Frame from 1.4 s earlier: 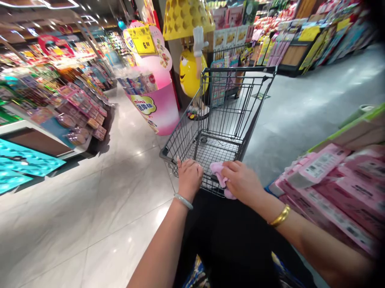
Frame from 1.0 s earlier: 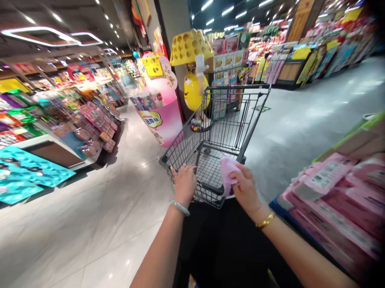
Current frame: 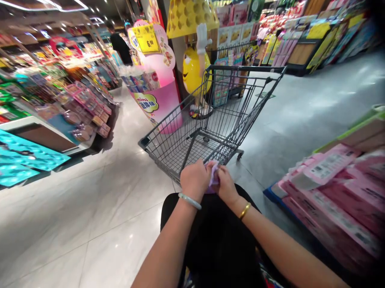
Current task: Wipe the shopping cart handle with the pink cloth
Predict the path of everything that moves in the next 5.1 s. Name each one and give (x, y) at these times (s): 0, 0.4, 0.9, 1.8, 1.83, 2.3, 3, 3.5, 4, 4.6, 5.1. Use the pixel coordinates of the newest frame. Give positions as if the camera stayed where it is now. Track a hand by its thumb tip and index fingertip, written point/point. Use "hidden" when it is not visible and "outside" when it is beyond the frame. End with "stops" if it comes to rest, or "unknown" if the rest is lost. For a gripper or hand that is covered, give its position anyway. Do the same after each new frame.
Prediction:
dark metal shopping cart: (208, 128) (207, 127) (221, 129) (235, 133) (236, 133) (234, 134) (236, 132) stops
pink cloth: (213, 175) (207, 168) (213, 173) (239, 167) (237, 165) (244, 155) (268, 150) (264, 156) (252, 160) (259, 161) (256, 162)
left hand: (212, 161)/(202, 169) (198, 166)/(190, 173) (191, 173)/(181, 182) (197, 166)/(192, 158) (201, 164)/(196, 156) (217, 155)/(207, 163) (215, 154)/(206, 163) (247, 144)/(237, 147) (257, 147)/(240, 154) stops
right hand: (215, 177)/(217, 176) (210, 175)/(209, 176) (218, 177)/(214, 176) (239, 174)/(237, 173) (237, 175)/(235, 174) (251, 159)/(246, 146) (268, 156)/(270, 142) (263, 158)/(273, 153) (251, 162)/(258, 157) (258, 161)/(266, 160) (255, 162)/(263, 162)

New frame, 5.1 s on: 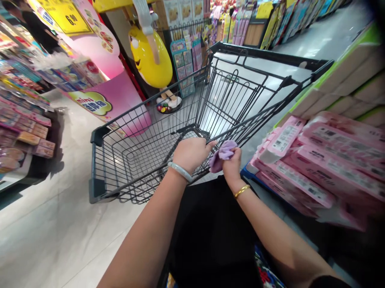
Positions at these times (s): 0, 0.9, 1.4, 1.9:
pink cloth: (223, 154) (206, 170) (200, 176) (205, 172)
right hand: (222, 155)/(229, 153) (206, 171)/(209, 168) (204, 173)/(203, 169) (206, 170)/(207, 165)

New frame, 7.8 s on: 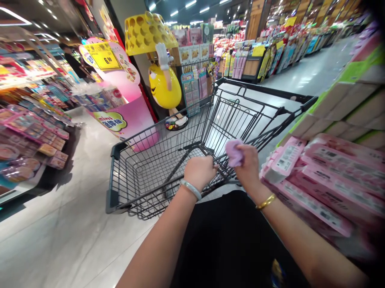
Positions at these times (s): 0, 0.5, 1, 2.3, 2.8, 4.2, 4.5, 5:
dark metal shopping cart: (199, 148) (200, 148) (199, 148) (199, 158) (206, 152) (250, 179) (251, 179) (256, 181)
pink cloth: (234, 153) (227, 166) (246, 155) (255, 182) (262, 189) outside outside (343, 286)
left hand: (216, 165)/(209, 167) (217, 166)/(210, 167) (218, 164)/(209, 168) (204, 179)/(189, 181) (201, 185)/(185, 185) (290, 225)/(261, 228) (288, 220)/(259, 223) (290, 223)/(266, 226)
right hand: (236, 160)/(236, 148) (234, 164)/(224, 151) (254, 153)/(244, 138) (266, 181)/(254, 161) (267, 194)/(258, 172) outside outside/(360, 282) outside/(335, 248)

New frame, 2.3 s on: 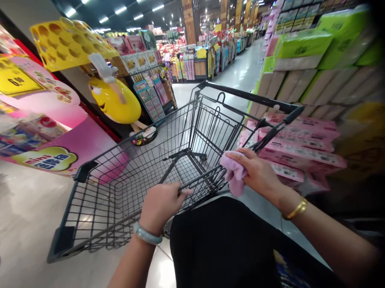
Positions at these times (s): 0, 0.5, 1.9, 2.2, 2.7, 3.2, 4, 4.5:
dark metal shopping cart: (177, 168) (183, 159) (228, 172) (229, 172) (234, 171) (233, 165) (245, 170) (244, 166)
pink cloth: (233, 171) (240, 175) outside (329, 240) (313, 228) (280, 217) (284, 213) (278, 212)
left hand: (189, 188)/(175, 197) (188, 195)/(172, 203) (269, 198)/(251, 211) (266, 195)/(248, 207) (268, 197)/(254, 207) (266, 199)/(259, 204) (323, 245)/(284, 188) (319, 232)/(278, 184)
right hand: (242, 167)/(227, 154) (245, 178)/(233, 162) outside (352, 242)/(321, 220) (319, 229)/(300, 202) (302, 230)/(282, 203) (295, 222)/(279, 192) (291, 221)/(271, 191)

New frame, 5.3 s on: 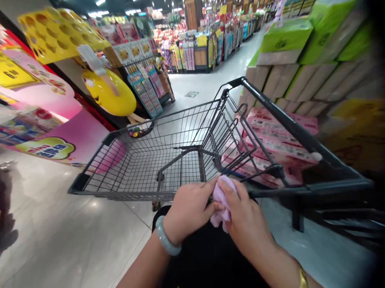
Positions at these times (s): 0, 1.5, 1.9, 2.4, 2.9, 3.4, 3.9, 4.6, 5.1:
dark metal shopping cart: (192, 152) (186, 144) (193, 139) (200, 148) (198, 157) (194, 170) (196, 192) outside hidden
pink cloth: (222, 202) (256, 211) (265, 205) (275, 182) (252, 163) (260, 196) (256, 201) outside hidden
left hand: (224, 204)/(220, 175) (218, 180)/(216, 198) (233, 177)/(240, 186) (251, 189)/(258, 197) (255, 195)/(262, 212) (247, 221)/(260, 244) (250, 261)/outside outside unknown
right hand: (232, 210)/(220, 182) (253, 203)/(243, 188) (255, 184)/(248, 186) (249, 158)/(251, 164) (242, 150)/(242, 154) (245, 203)/(250, 192) (243, 217)/(238, 211) outside unknown

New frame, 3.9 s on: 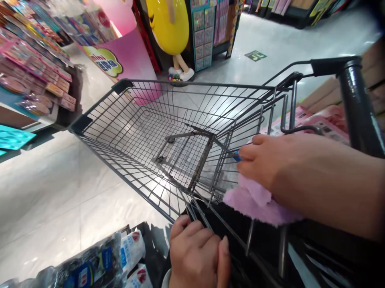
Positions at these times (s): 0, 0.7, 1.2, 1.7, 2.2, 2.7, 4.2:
dark metal shopping cart: (202, 156) outside hidden hidden hidden hidden hidden
pink cloth: (259, 201) outside hidden hidden hidden hidden hidden
left hand: (218, 236)/(218, 263) outside unknown
right hand: (234, 203)/(232, 195) outside unknown

